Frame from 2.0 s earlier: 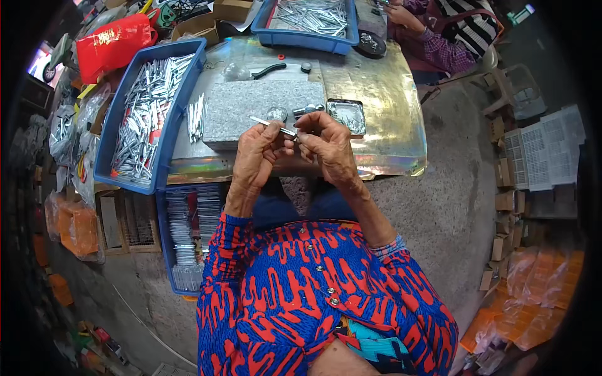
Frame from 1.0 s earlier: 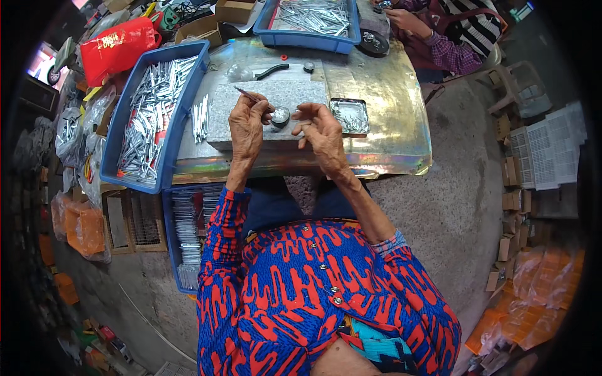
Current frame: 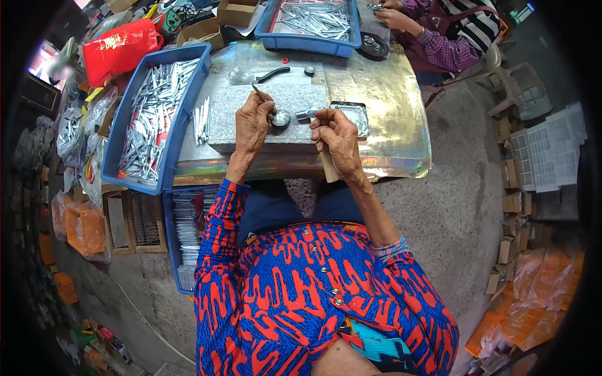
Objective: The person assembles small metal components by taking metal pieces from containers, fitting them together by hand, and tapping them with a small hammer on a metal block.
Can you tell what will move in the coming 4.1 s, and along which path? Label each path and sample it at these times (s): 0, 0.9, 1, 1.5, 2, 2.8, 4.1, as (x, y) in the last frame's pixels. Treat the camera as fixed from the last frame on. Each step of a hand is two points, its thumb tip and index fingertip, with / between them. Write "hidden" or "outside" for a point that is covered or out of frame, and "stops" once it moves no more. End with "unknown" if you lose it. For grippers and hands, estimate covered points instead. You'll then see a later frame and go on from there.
small hammer with wooden handle: (317, 137) (317, 137) (317, 137) (319, 134) (317, 92) (323, 128) hidden
slim silver metal piece: (262, 97) (274, 106) (275, 112) (277, 112) (276, 112) (276, 109) (308, 132)
left hand: (271, 101)/(272, 104) (277, 108)/(274, 111) (275, 108)/(272, 112) (275, 110)/(275, 112) (274, 111)/(273, 114) (272, 106)/(273, 108) (309, 149)/(306, 153)
right hand: (322, 128)/(317, 116) (274, 96)/(275, 103) (281, 110)/(279, 111) (328, 142)/(341, 141) (331, 124)/(335, 118) (333, 140)/(330, 157) (314, 98)/(304, 119)

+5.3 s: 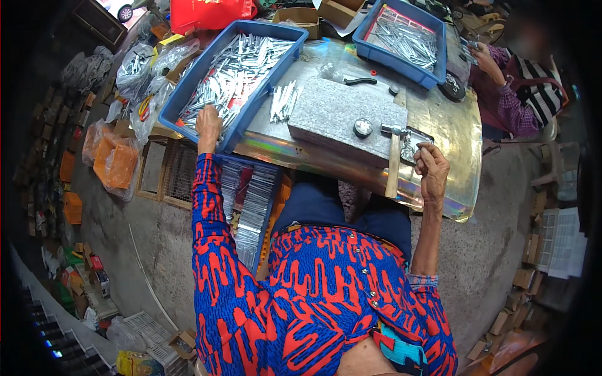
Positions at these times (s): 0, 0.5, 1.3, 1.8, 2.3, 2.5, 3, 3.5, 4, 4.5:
slim silver metal piece: hidden hidden (257, 89) (352, 124) (382, 134) (385, 135) (395, 152) (360, 138) (366, 144) (367, 147)
left hand: (215, 115)/(216, 115) (215, 109)/(211, 106) (244, 87)/(247, 83) (343, 118)/(343, 115) (371, 128)/(371, 126) (371, 129)/(373, 128) (380, 159)/(377, 159) (364, 140)/(368, 140) (362, 142)/(368, 142) (366, 145)/(370, 146)
right hand: (424, 150)/(420, 146) (427, 150)/(424, 146) (410, 132)/(413, 133) (416, 138)/(414, 141) (426, 142)/(422, 139) (424, 141)/(419, 138) (418, 138)/(415, 139) (397, 142)/(394, 145) (387, 152)/(387, 152) (385, 149)/(387, 152)

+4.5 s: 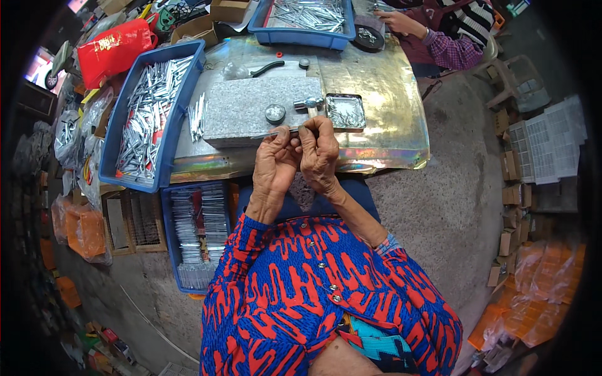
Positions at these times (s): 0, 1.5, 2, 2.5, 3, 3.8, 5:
small hammer with wooden handle: (312, 111) (312, 111) (312, 111) (312, 111) (317, 128) (306, 111) (319, 119)
slim silver metal piece: (281, 133) (254, 92) (269, 95) (271, 106) (272, 107) stops
left hand: (281, 131)/(285, 131) (266, 98)/(266, 98) (272, 103)/(269, 104) stops
right hand: (300, 128)/(304, 130) (310, 112)/(305, 106) (281, 86)/(279, 85) (274, 102)/(277, 105) (322, 147)/(335, 145) (320, 123)/(331, 122) (319, 138)/(325, 141)

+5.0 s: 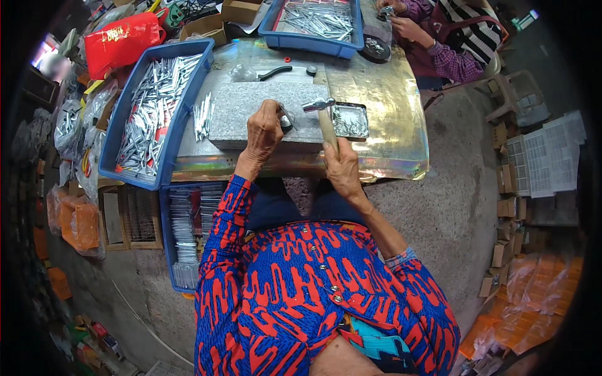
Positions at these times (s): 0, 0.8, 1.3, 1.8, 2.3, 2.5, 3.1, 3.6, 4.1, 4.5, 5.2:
small hammer with wooden handle: (326, 127) (318, 136) stops
slim silver metal piece: (283, 114) (266, 106) (269, 95) (273, 100) (272, 100) (273, 110) (268, 121) (308, 142) (323, 152) hidden hidden
left hand: (279, 112)/(277, 110) (263, 101)/(264, 107) (267, 105)/(271, 108) (269, 107)/(272, 114) (272, 108)/(274, 114) (272, 110)/(273, 114) (277, 115)/(279, 118) (307, 147)/(306, 147) (322, 171)/(316, 173) (274, 150)/(275, 143) (205, 119)/(205, 118)
right hand: (324, 146)/(329, 149) (322, 145)/(328, 148) (302, 117)/(297, 114) (296, 122)/(288, 120) (297, 124)/(291, 121) (296, 123)/(291, 122) (301, 130)/(303, 134) (312, 142)/(309, 132) (339, 120)/(324, 142) (332, 124)/(318, 128) (330, 149)/(324, 151)

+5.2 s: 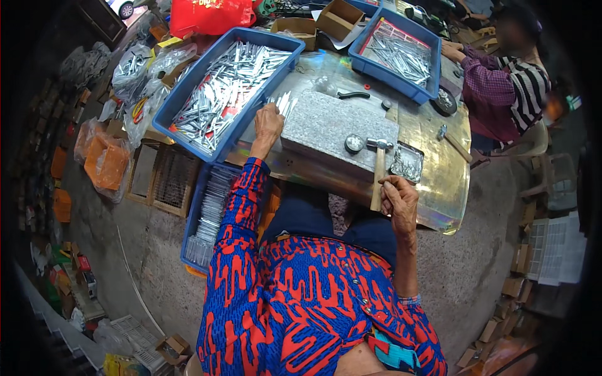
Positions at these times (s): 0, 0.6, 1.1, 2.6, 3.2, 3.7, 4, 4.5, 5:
slim silver metal piece: hidden hidden hidden (322, 163) (356, 179) (370, 157) (371, 148) (368, 144) (374, 160)
left hand: (277, 113)/(277, 112) (221, 124)/(220, 123) (216, 124)/(215, 125) (317, 154)/(319, 145) (360, 186)/(359, 180) (373, 162)/(372, 156) (375, 152)/(374, 145) (371, 148)/(373, 145) (361, 165)/(362, 165)
right hand: (389, 182)/(382, 182) (425, 183)/(421, 180) (431, 175)/(426, 174) (419, 160)/(418, 157) (414, 162)/(417, 159) (419, 159)/(417, 160) (420, 158)/(418, 154) (395, 161)/(392, 151) (391, 164)/(385, 156)

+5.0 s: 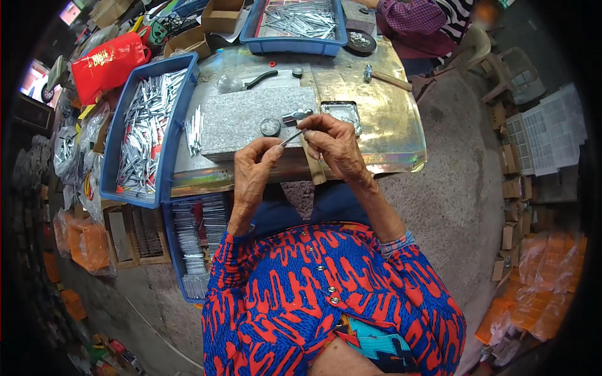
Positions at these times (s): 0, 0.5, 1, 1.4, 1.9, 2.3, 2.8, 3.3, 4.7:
slim silver metal piece: (292, 138) (274, 143) (271, 145) (265, 144) (264, 141) (252, 129) (249, 106) (255, 105) (269, 121)
left hand: (281, 149)/(284, 147) (271, 141)/(278, 139) (269, 143)/(280, 143) (273, 144)/(278, 143) (276, 144)/(277, 141) (261, 130)/(262, 129) (258, 111)/(261, 113) (261, 113)/(262, 115) (262, 119)/(261, 121)
right hand: (309, 134)/(301, 128) (299, 149)/(294, 143) (298, 149)/(293, 143) (298, 153)/(294, 143) (297, 150)/(292, 139) (281, 150)/(279, 133) (308, 135)/(307, 119) (310, 133)/(310, 121) (302, 143)/(312, 135)

